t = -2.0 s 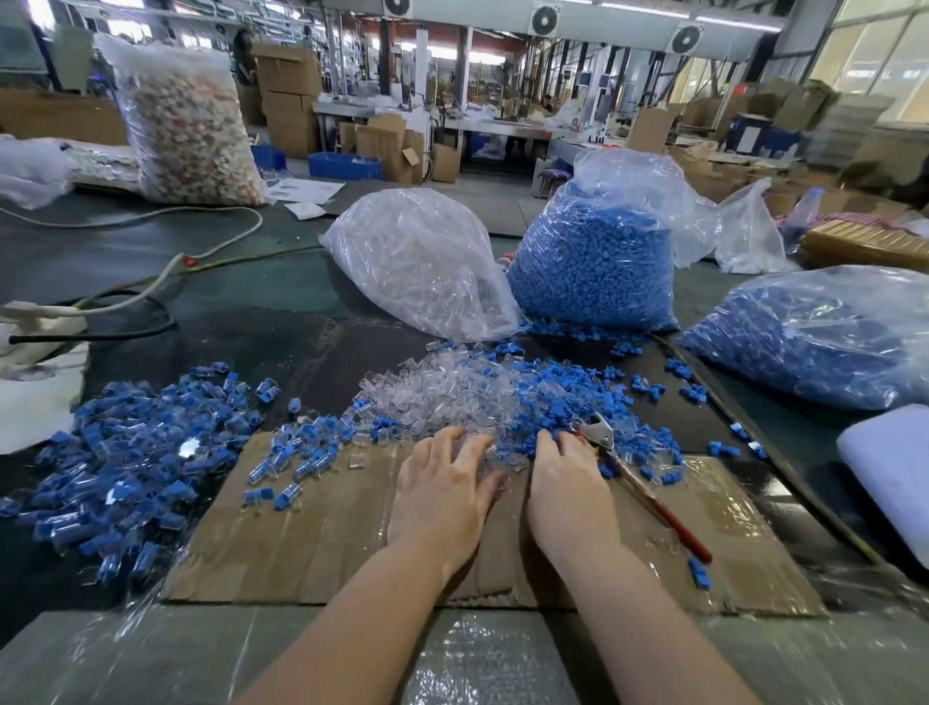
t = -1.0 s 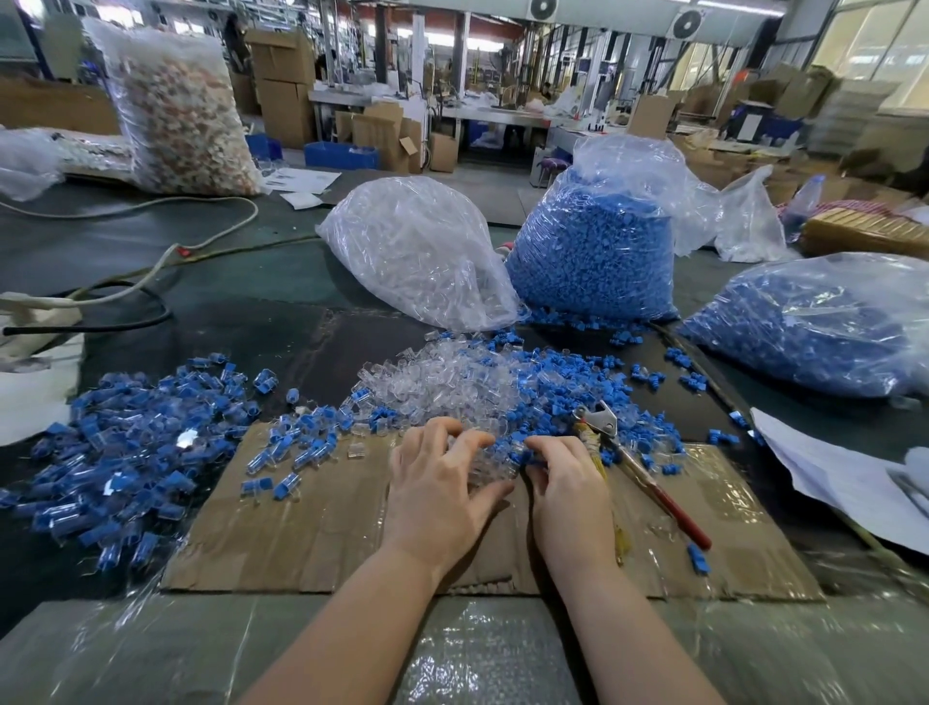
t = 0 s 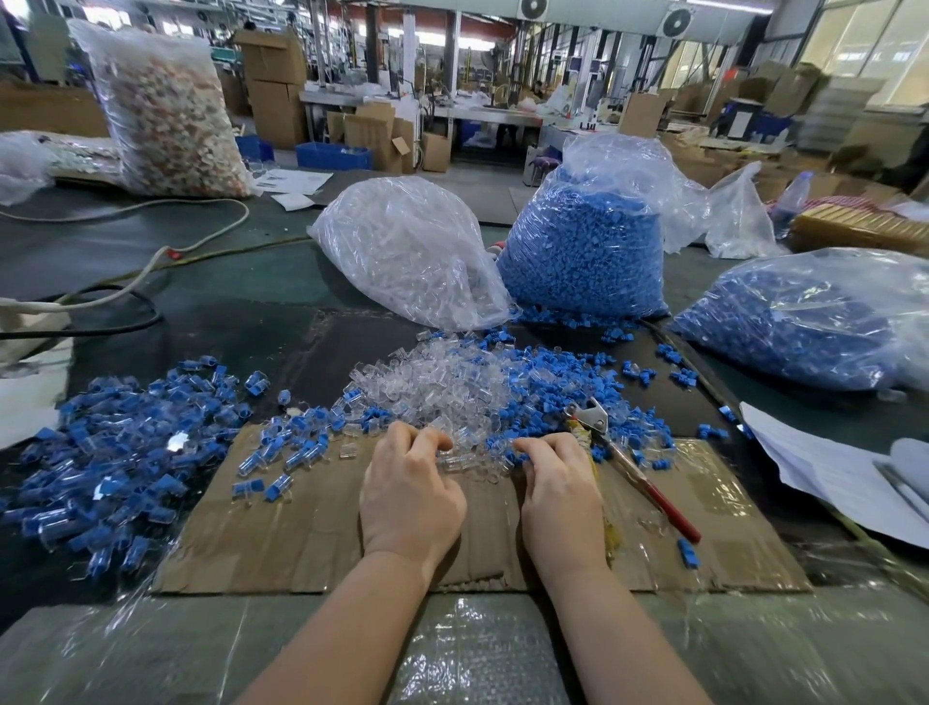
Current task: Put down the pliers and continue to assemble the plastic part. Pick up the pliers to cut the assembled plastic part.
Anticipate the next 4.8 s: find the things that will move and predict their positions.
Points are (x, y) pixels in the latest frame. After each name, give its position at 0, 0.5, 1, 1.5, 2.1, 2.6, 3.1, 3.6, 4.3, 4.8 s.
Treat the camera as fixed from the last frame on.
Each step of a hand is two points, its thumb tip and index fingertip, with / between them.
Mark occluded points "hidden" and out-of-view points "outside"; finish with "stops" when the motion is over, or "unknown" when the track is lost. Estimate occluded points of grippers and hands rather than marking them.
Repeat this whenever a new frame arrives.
pliers with red and yellow handles: (614, 455) (614, 455) (614, 455) (614, 455) (614, 455) (614, 455) (614, 455) (614, 455) (603, 455) (571, 436)
small blue plastic piece: hidden hidden hidden (518, 456) (482, 461) (481, 463) (480, 466) (479, 463) (470, 454) (463, 445)
left hand: (440, 462)/(450, 427) (450, 465)/(458, 445) (472, 458)/(474, 453) (470, 452)/(477, 448) (468, 461)/(477, 457) (469, 463)/(478, 457) (470, 462)/(483, 454) (475, 459)/(478, 452) (466, 455)/(469, 448) (460, 433)/(461, 430)
right hand: (535, 469)/(517, 444) (533, 463)/(514, 433) (518, 456)/(506, 449) (524, 464)/(510, 450) (487, 470)/(494, 473) (478, 474)/(492, 471) (477, 475)/(476, 454) (491, 461)/(499, 432) (572, 470)/(635, 445) (559, 435)/(566, 463)

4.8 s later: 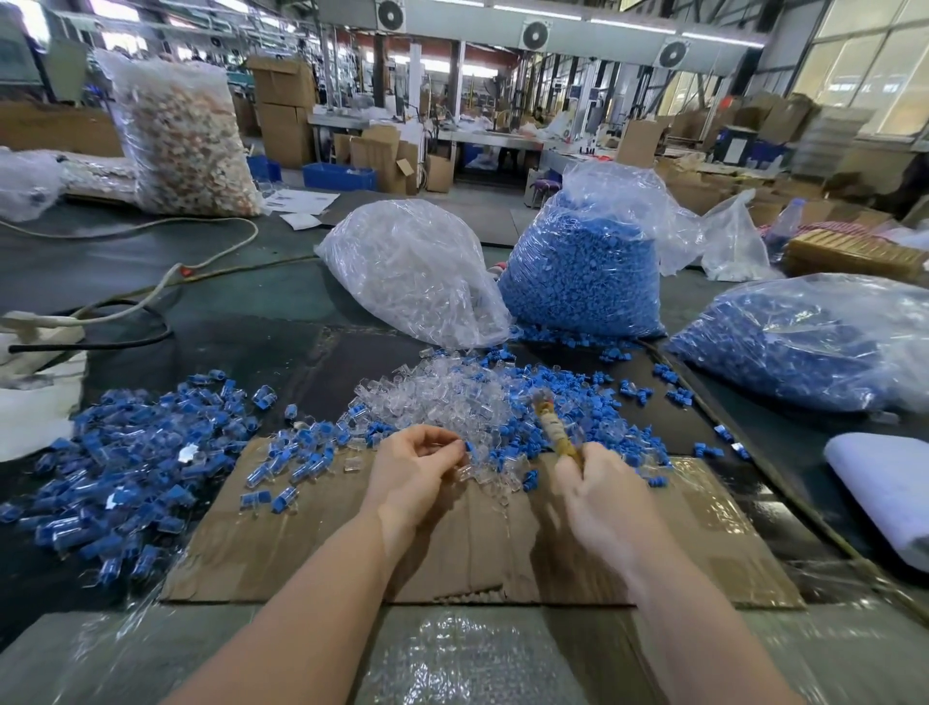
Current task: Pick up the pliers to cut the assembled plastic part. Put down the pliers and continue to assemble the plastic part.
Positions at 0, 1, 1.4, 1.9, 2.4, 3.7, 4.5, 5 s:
pliers with red and yellow handles: (569, 451) (506, 478) (507, 481) (573, 475) (577, 480) (592, 474) stops
small blue plastic piece: (465, 459) (451, 441) (454, 443) hidden hidden hidden hidden hidden
left hand: (462, 447)/(463, 444) (442, 437)/(447, 434) (445, 437)/(449, 431) (304, 423)/(306, 414) (430, 442)/(435, 431) (478, 484)/(481, 451) (475, 474)/(479, 443) (471, 475)/(475, 459)
right hand: (558, 450)/(564, 477) (517, 525)/(494, 515) (510, 511)/(495, 512) (567, 491)/(583, 441) (557, 481)/(593, 436) (501, 490)/(504, 473) (508, 473)/(511, 476) (491, 481)/(501, 489)

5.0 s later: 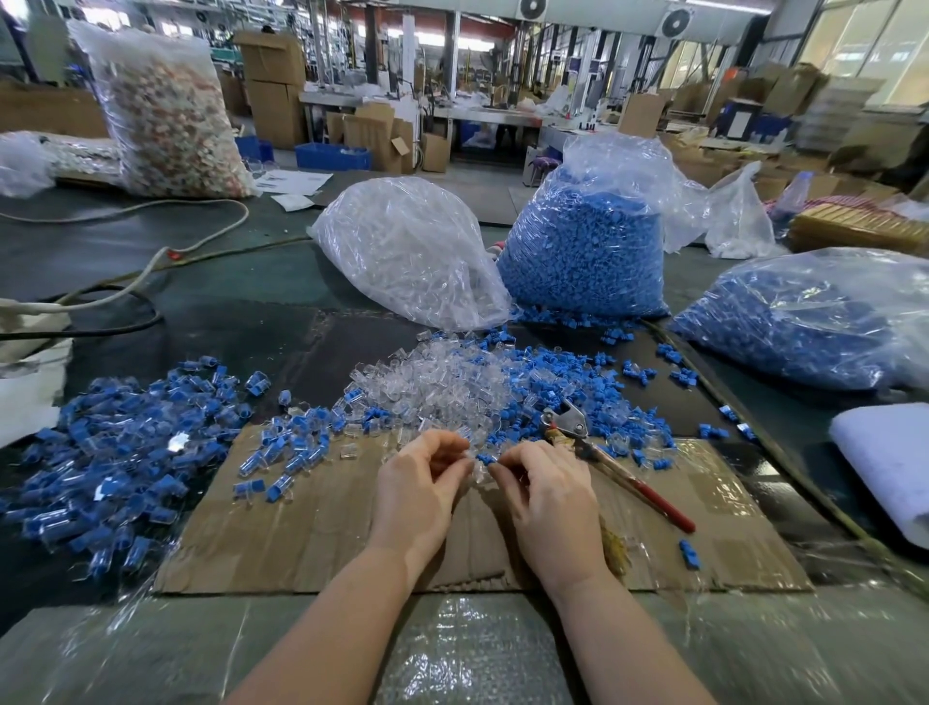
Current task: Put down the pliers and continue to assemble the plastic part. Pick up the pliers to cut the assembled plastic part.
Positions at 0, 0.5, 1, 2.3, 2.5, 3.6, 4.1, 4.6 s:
pliers with red and yellow handles: (597, 459) (597, 459) (597, 459) (597, 459) (586, 464) (509, 478) (509, 480) (539, 462)
small blue plastic piece: (486, 458) (486, 467) (478, 466) (477, 464) (472, 455) (453, 439) stops
left hand: (471, 461)/(475, 446) (477, 468)/(489, 458) (470, 461)/(479, 450) (472, 462)/(475, 456) (466, 458)/(471, 446) (447, 440)/(450, 431) stops
right hand: (492, 467)/(502, 476) (485, 481)/(503, 492) (481, 476)/(486, 454) (522, 454)/(544, 422) (559, 465)/(615, 456) (509, 498)/(505, 504) (501, 490)/(504, 504) (520, 479)/(536, 438)

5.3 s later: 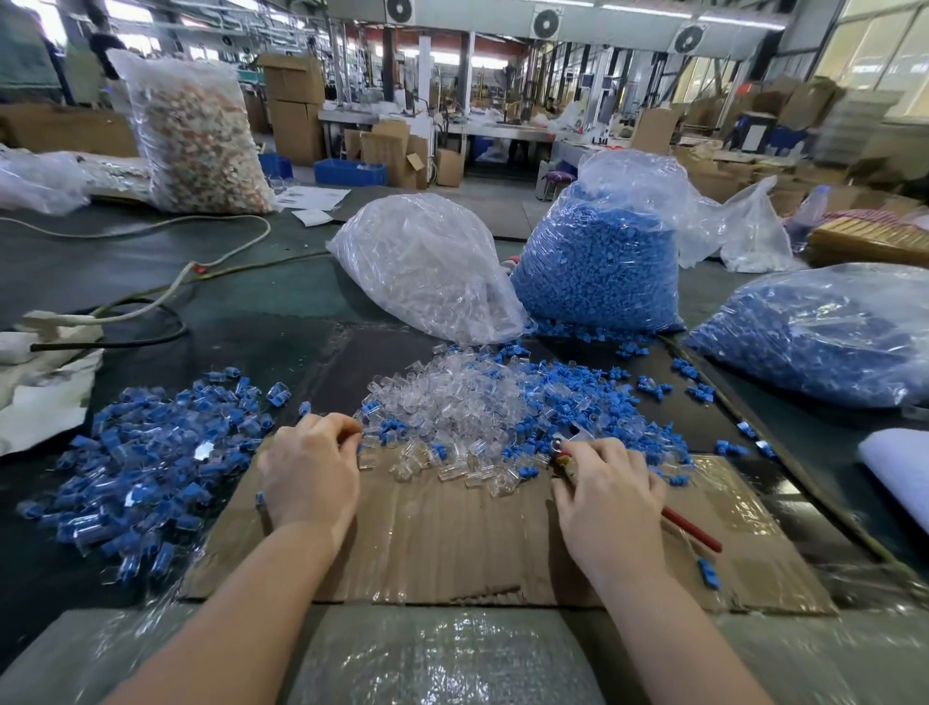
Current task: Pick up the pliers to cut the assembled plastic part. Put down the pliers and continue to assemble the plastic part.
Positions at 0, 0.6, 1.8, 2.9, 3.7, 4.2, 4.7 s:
pliers with red and yellow handles: (610, 487) (614, 482) (614, 482) (614, 482) (600, 485) (563, 451) (530, 486)
small blue plastic piece: hidden hidden (500, 472) (497, 482) (489, 466) (480, 451) (475, 448)
left hand: (351, 428)/(356, 423) (513, 478)/(510, 461) (487, 474)/(495, 472) (486, 475)/(496, 473) (482, 467)/(485, 462) (474, 455)/(475, 450) (468, 450)/(467, 446)
right hand: (552, 466)/(559, 435) (531, 465)/(518, 458) (509, 475)/(516, 484) (490, 484)/(493, 476) (575, 482)/(622, 466) (551, 445)/(569, 469) (525, 511)/(529, 509)

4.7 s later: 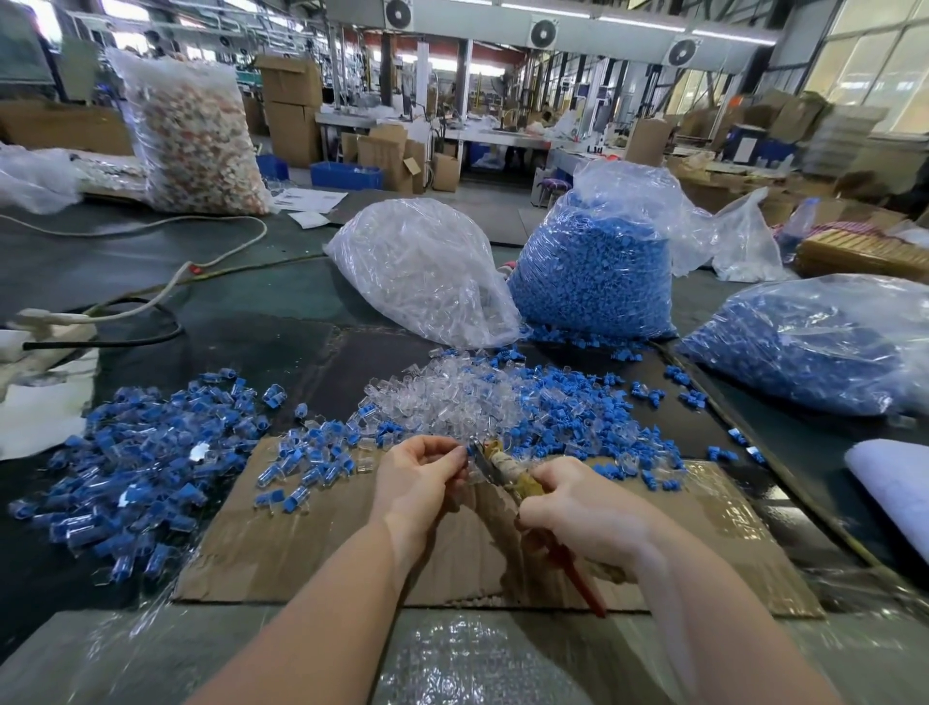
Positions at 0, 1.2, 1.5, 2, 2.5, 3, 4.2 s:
pliers with red and yellow handles: (525, 488) (573, 483) (583, 488) (598, 485) stops
left hand: (463, 453)/(462, 449) (386, 430)/(393, 424) (328, 432)/(326, 422) (466, 465)/(470, 447) (465, 466)/(470, 450) (481, 470)/(482, 443) (473, 468)/(482, 455)
right hand: (519, 514)/(523, 511) (552, 486)/(573, 466) (553, 484)/(591, 452) (591, 450)/(598, 454) (678, 482)/(667, 478) (633, 462)/(617, 448) (623, 451)/(605, 428)

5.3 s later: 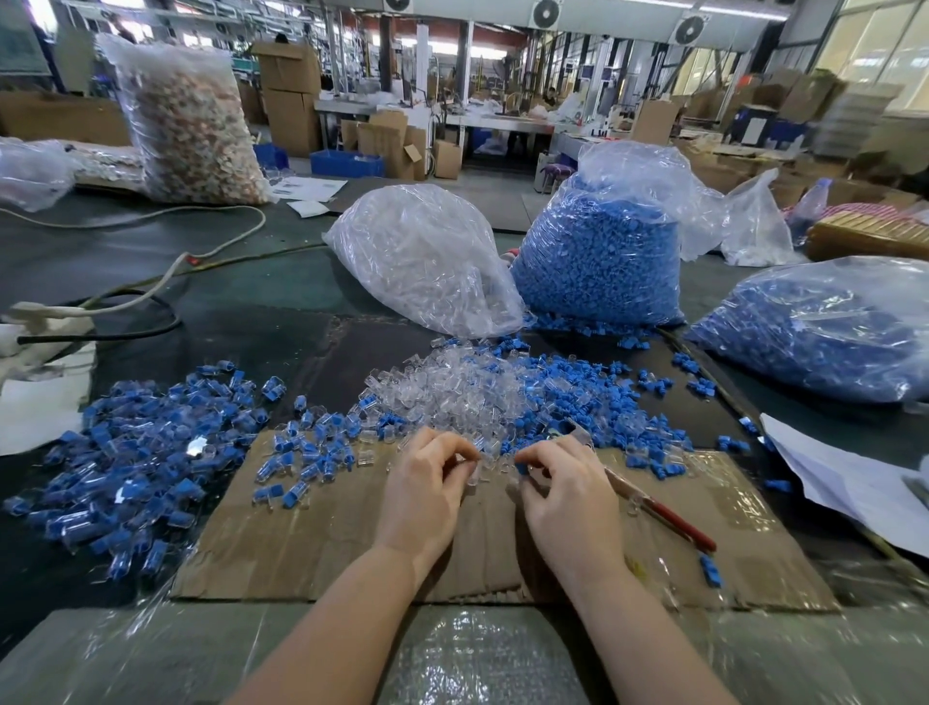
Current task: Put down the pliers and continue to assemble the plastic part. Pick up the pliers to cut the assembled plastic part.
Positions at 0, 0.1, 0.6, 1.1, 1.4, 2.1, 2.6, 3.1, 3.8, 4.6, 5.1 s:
pliers with red and yellow handles: (610, 481) (610, 481) (610, 481) (610, 481) (610, 481) (610, 481) (610, 481) (610, 481) (594, 438) (530, 477) (537, 480)
small blue plastic piece: (521, 468) (521, 473) (510, 474) (498, 475) (498, 480) (494, 479) (495, 480) (491, 478) (484, 466) (465, 434) (473, 435)
left hand: (473, 458)/(482, 455) (475, 462)/(486, 462) (482, 469)/(492, 457) (486, 477)/(493, 467) (489, 482)/(496, 473) (482, 475)/(493, 470) (491, 479)/(494, 471) (488, 477)/(488, 472) (481, 466)/(481, 459) (459, 436)/(459, 434) (465, 429)/(465, 429)
right hand: (519, 477)/(514, 464) (519, 487)/(513, 471) (514, 488)/(507, 475) (505, 483)/(513, 492) (499, 493)/(511, 503) (483, 487)/(487, 468) (490, 488)/(491, 471) (542, 465)/(556, 439) (576, 428)/(608, 455) (518, 499)/(517, 499) (522, 488)/(526, 500)

